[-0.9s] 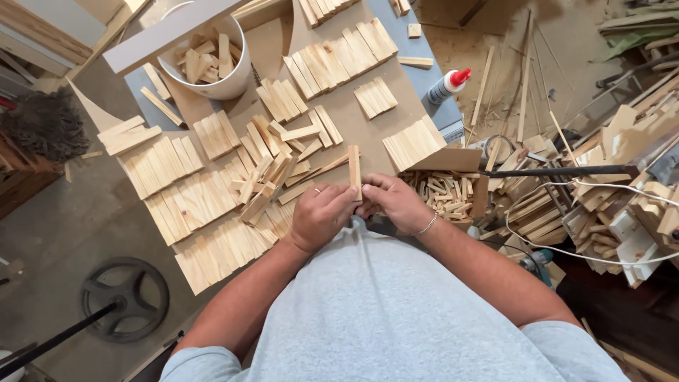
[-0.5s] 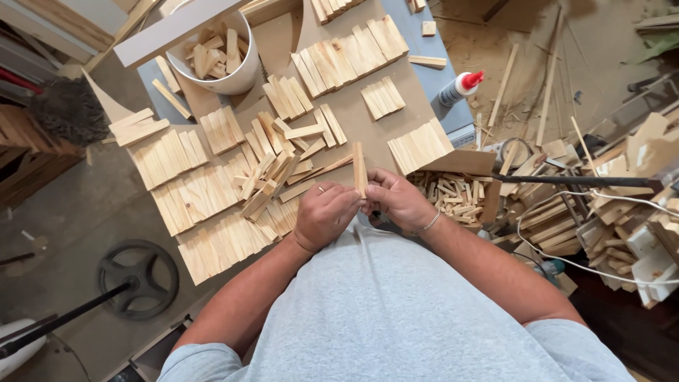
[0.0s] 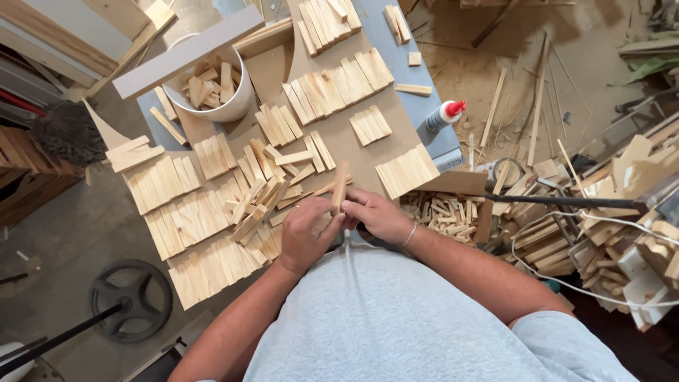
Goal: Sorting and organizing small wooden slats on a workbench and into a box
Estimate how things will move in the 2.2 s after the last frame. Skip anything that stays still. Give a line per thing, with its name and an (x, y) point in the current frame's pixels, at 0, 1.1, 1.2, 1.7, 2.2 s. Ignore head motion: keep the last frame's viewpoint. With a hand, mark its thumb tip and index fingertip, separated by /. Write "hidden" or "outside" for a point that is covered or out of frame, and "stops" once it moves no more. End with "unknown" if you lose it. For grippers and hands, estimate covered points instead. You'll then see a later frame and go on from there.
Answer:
small wooden slat with reddish grain: (339, 189) (369, 69) (368, 68) (358, 74) (340, 81)
left hand: (344, 211)/(339, 208) (300, 214)/(301, 212) (287, 219)/(287, 216) (237, 233)/(238, 232) (242, 245)/(228, 235)
right hand: (341, 201)/(330, 199) (372, 79)/(378, 67) (373, 81)/(378, 67) (370, 77)/(378, 78) (311, 167)/(311, 160)

